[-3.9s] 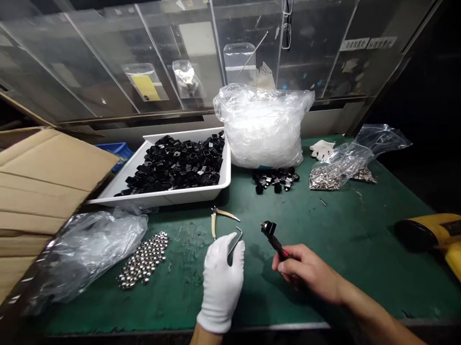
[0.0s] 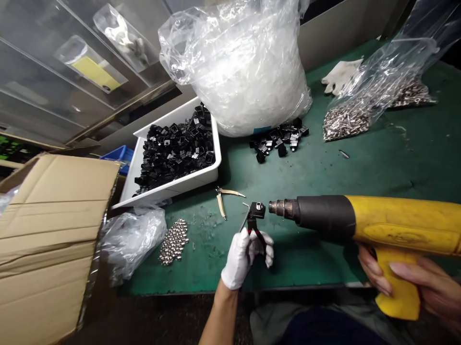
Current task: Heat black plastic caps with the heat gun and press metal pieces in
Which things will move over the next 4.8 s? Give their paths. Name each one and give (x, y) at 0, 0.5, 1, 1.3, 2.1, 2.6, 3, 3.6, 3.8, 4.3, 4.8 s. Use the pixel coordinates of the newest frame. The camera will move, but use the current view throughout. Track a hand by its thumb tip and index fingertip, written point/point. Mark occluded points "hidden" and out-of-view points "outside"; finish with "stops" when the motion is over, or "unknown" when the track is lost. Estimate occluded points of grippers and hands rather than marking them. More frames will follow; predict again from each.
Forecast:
yellow heat gun: (382, 222) (373, 223) (368, 221) stops
red and black pliers: (254, 230) (246, 236) (247, 235) stops
black plastic cap with metal insert: (257, 210) (249, 217) (250, 216) (253, 217) stops
left hand: (246, 228)/(271, 243) (239, 236)/(264, 247) (239, 237)/(265, 246) (241, 238)/(266, 246) stops

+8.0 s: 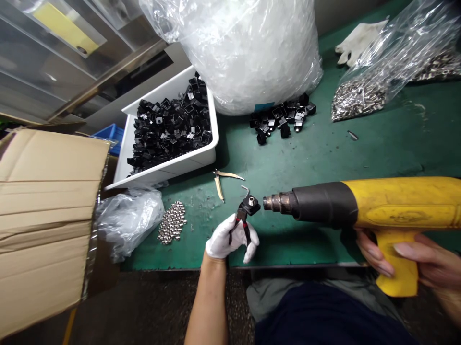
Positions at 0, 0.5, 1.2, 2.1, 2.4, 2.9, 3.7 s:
left hand: (235, 215)/(255, 243) (236, 215)/(254, 247) (235, 217)/(247, 253) stops

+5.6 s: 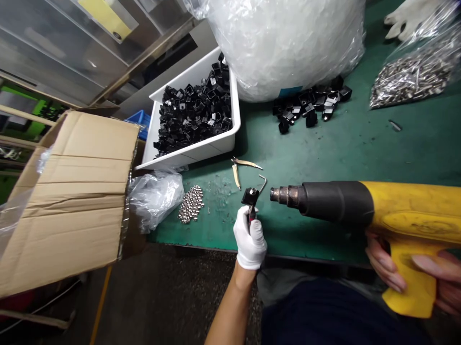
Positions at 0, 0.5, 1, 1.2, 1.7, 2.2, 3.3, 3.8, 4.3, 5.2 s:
yellow heat gun: hidden hidden (390, 210) (391, 210) (393, 210) (399, 209) (399, 209) (400, 208) (407, 208) (395, 212)
red and black pliers: (251, 215) (252, 214) (253, 214) (253, 213) (254, 214) (256, 214) (257, 215) (257, 215) (255, 206) (254, 219)
black plastic cap with metal insert: (250, 196) (251, 196) (252, 196) (253, 196) (254, 196) (257, 197) (261, 196) (261, 195) (253, 186) (253, 206)

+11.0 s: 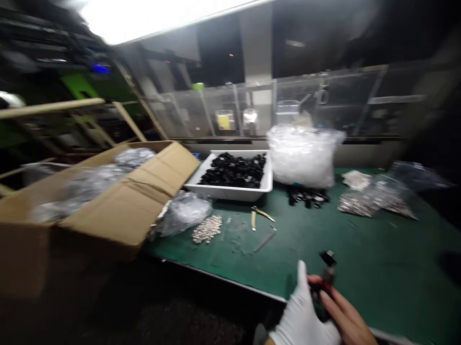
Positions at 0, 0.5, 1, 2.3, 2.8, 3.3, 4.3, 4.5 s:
red and black pliers: (326, 285) (325, 274) (324, 266) (324, 258) (319, 262) (320, 263) (332, 282) (335, 285)
black plastic cap with metal insert: (328, 258) (323, 251) (319, 246) (309, 238) (303, 248) (304, 250) (315, 267) (318, 270)
metal hex key: (265, 240) (269, 237) (273, 234) (261, 232) (282, 250) (288, 256) (303, 275) (306, 277)

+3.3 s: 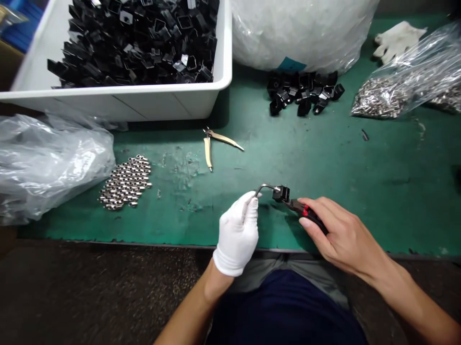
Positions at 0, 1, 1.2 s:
red and black pliers: (303, 210) (318, 234) (322, 239)
black plastic cap with metal insert: (281, 194) (295, 216) (299, 221)
metal hex key: (256, 194) (286, 230) (291, 237)
left hand: (254, 205)/(257, 194) (276, 231)/(284, 234) (280, 236)/(288, 243)
right hand: (305, 223)/(299, 203) (320, 248)/(314, 243) (324, 253)/(321, 252)

